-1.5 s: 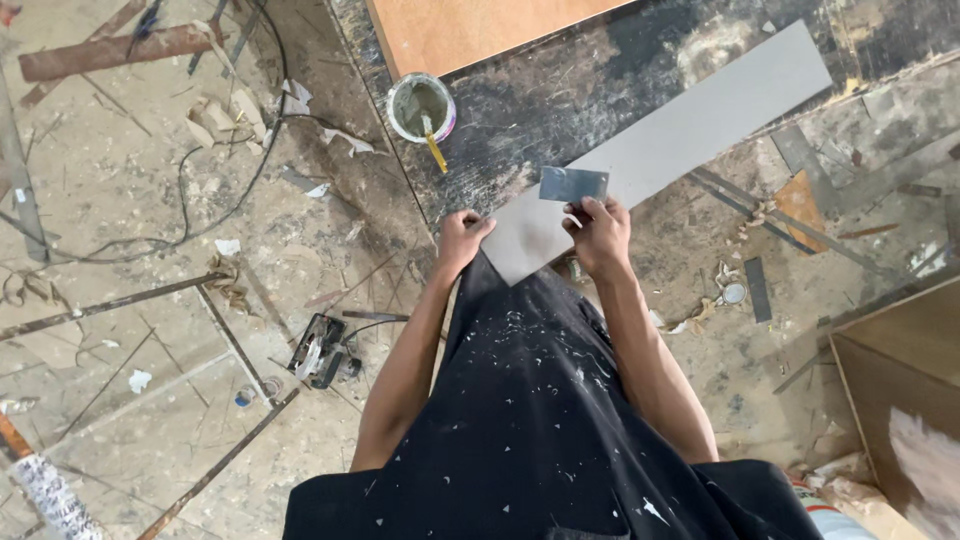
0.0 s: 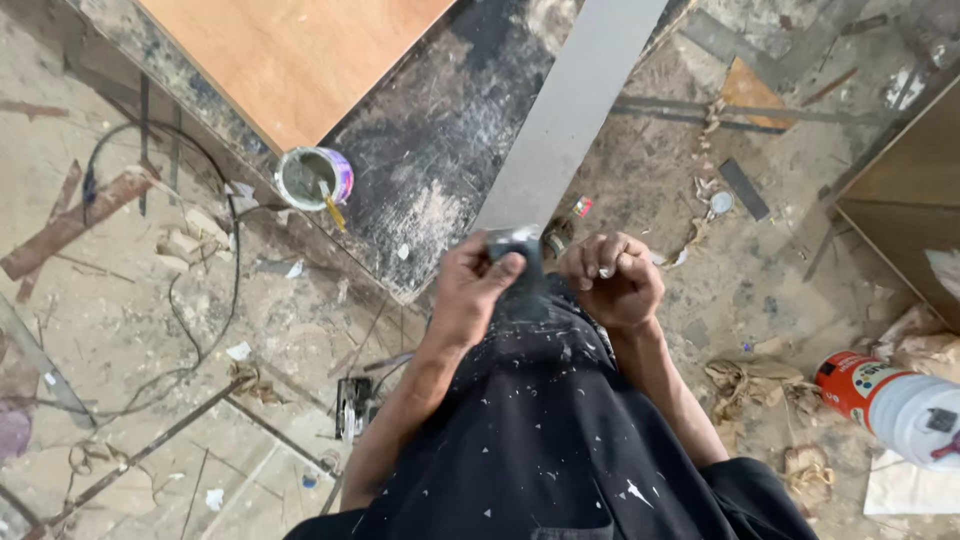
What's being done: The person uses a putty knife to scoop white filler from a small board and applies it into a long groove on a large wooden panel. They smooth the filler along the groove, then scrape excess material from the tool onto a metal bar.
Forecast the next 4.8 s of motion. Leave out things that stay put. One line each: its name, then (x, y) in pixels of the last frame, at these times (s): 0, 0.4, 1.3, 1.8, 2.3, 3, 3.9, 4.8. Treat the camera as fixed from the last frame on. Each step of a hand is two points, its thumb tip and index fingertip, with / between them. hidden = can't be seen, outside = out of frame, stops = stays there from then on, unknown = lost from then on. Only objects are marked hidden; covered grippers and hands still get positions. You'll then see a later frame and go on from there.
flat metal scraper blade: (514, 255) (554, 253) (556, 264) (568, 268) (573, 275) (555, 269) (560, 263) (507, 229)
left hand: (514, 260)/(523, 247) (555, 258)/(560, 254) (566, 267)/(549, 272) (576, 271)/(561, 259) (576, 281)/(564, 266) (559, 271)/(563, 264) (560, 265)/(568, 260) (498, 207)/(503, 212)
right hand: (628, 259)/(611, 273) (607, 272)/(597, 287) (592, 274)/(546, 259) (591, 277)/(549, 254) (586, 283)/(554, 261) (599, 277)/(590, 290) (596, 277)/(561, 258) (700, 233)/(692, 235)

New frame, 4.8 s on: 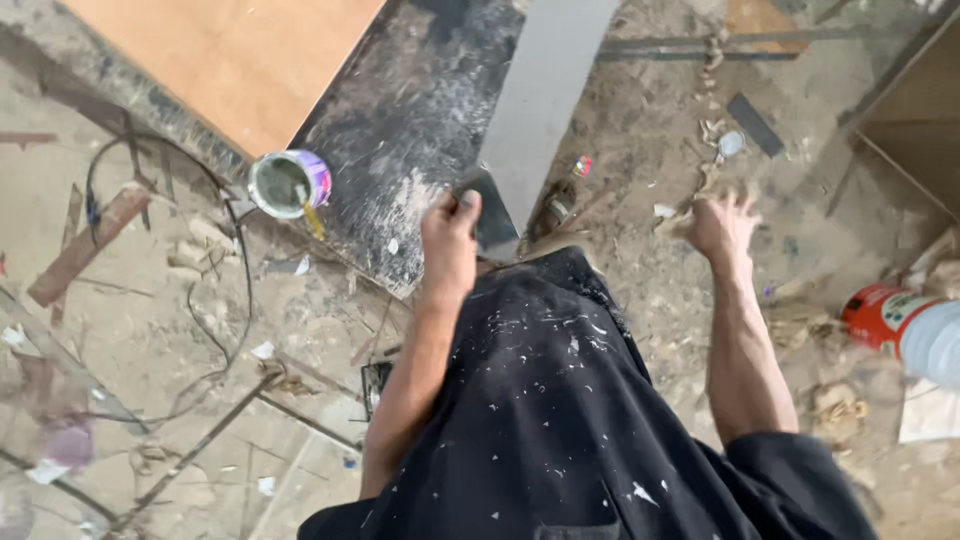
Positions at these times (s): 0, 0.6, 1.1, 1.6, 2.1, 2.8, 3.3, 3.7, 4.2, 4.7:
flat metal scraper blade: (489, 213) (456, 118) stops
left hand: (478, 190)/(485, 194) (521, 237)/(501, 179) (433, 302)/(424, 295) (370, 432)/(381, 420) (315, 371)/(322, 369) (186, 190)/(189, 197) (242, 277)/(258, 270) (253, 284)/(276, 277) (140, 99)/(182, 127) (111, 206)/(182, 233)
right hand: (703, 184)/(696, 187) (610, 293)/(627, 271) (573, 264)/(577, 244) (450, 315)/(456, 301) (378, 308)/(392, 303) (359, 271)/(364, 288) (245, 297)/(238, 302) (251, 286)/(272, 284) (273, 331)/(292, 323) (239, 353)/(287, 338)

